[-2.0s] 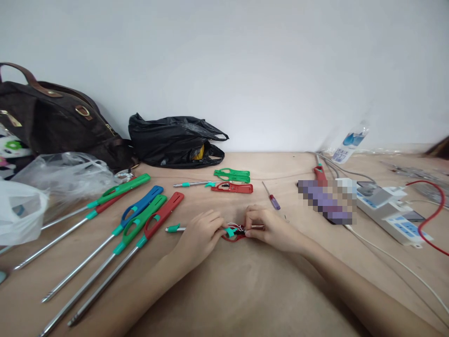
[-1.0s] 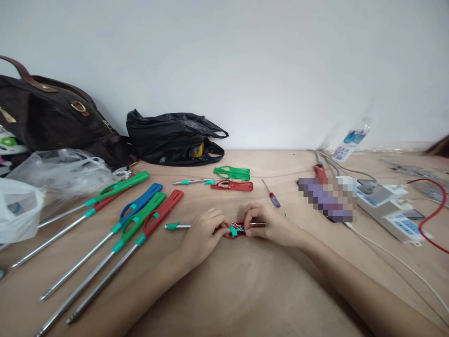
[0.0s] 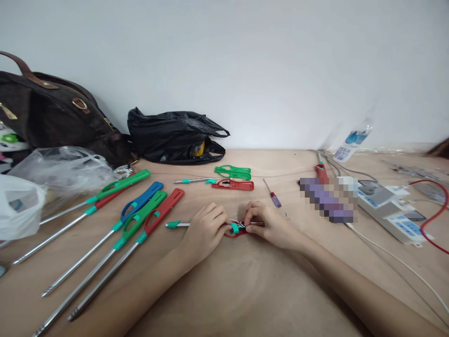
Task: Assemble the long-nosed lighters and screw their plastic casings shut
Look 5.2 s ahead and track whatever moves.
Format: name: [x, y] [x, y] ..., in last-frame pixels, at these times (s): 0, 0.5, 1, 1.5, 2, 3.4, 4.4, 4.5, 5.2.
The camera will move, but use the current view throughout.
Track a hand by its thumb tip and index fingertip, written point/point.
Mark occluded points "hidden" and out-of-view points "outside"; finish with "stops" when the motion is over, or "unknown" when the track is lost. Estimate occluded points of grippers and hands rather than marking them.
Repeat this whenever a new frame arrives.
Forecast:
left hand: [229, 223]/[227, 229] [230, 224]/[232, 225] [229, 222]/[237, 223] [230, 224]/[235, 228] [230, 226]/[234, 231] [232, 234]/[236, 230] [221, 222]/[227, 227] stops
right hand: [249, 228]/[247, 231] [250, 226]/[248, 230] [251, 224]/[248, 228] [250, 227]/[248, 230] [251, 228]/[250, 233] [255, 225]/[247, 231] [242, 226]/[238, 228] stops

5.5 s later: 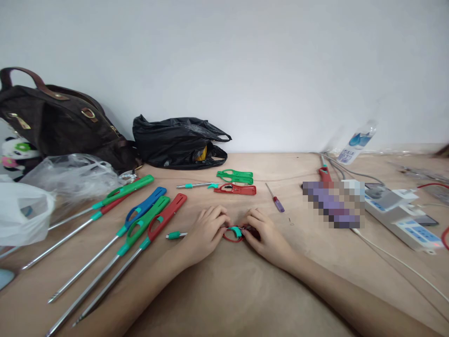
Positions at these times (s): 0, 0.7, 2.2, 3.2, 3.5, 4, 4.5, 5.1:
red plastic casing half: [237, 189] [237, 189] [236, 190] [243, 194] [239, 211] [241, 224] [244, 218] [246, 217]
left hand: [223, 227]/[231, 231] [221, 227]/[227, 230] [215, 220]/[214, 225] [206, 205]/[210, 189] [213, 204]/[219, 205] [206, 203]/[209, 204] [216, 224]/[218, 219] [215, 234]/[222, 217]
right hand: [244, 230]/[240, 233] [244, 231]/[240, 235] [256, 197]/[249, 193] [268, 207]/[257, 199] [259, 217]/[248, 207] [253, 227]/[250, 223] [258, 221]/[253, 218] [260, 220]/[256, 218]

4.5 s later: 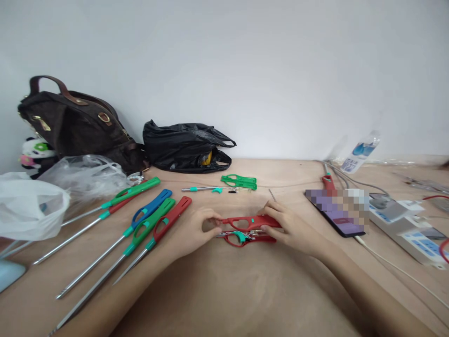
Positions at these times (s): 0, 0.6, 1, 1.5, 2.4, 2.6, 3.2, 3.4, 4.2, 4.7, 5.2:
red plastic casing half: [249, 222] [251, 221] [249, 228] [248, 231] [248, 234] [248, 234] [248, 235] [248, 235] [245, 237] [244, 234] [240, 236]
left hand: [221, 228]/[223, 222] [219, 237]/[227, 220] [215, 240]/[226, 222] [212, 240]/[226, 230] [232, 243]/[234, 234] [233, 243]/[234, 234] [234, 243]/[233, 236] [234, 243]/[234, 236] [227, 239]/[232, 237] [224, 238]/[230, 235] [224, 233]/[233, 236]
right hand: [262, 227]/[258, 223] [265, 225]/[260, 223] [260, 231]/[256, 228] [259, 236]/[257, 234] [260, 241]/[255, 235] [260, 241]/[253, 234] [259, 241]/[253, 234] [258, 242]/[254, 235] [253, 249]/[249, 241] [245, 248]/[253, 236] [241, 244]/[247, 240]

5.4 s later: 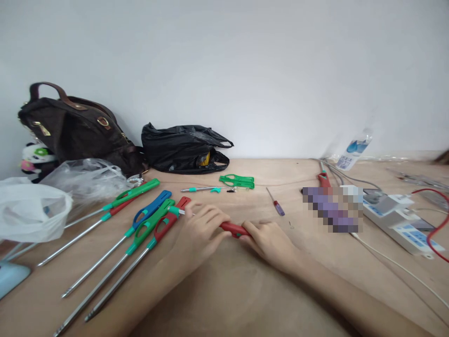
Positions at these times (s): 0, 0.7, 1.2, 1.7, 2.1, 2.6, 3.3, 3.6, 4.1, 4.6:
red long-nosed lighter: [232, 228] [235, 217] [235, 220] [234, 225] [235, 223] [240, 237] [238, 231] [232, 233] [231, 234] [231, 238]
red plastic casing half: [238, 229] [243, 221] [243, 224] [242, 230] [243, 228] [246, 236] [244, 230] [243, 232] stops
left hand: [225, 226]/[228, 225] [199, 191]/[198, 195] [225, 211]/[224, 210] [229, 216]/[226, 215] [227, 217]/[223, 233] [237, 235]/[237, 235] [232, 233]/[237, 231] [229, 235]/[242, 229] [232, 237]/[243, 232] [233, 240]/[245, 234]
right hand: [241, 236]/[246, 234] [245, 226]/[250, 231] [242, 230]/[247, 240] [238, 234]/[248, 250] [239, 228]/[244, 245] [241, 243]/[247, 242] [256, 229]/[253, 226] [293, 208]/[291, 214] [291, 219]/[291, 226] [284, 222]/[283, 227]

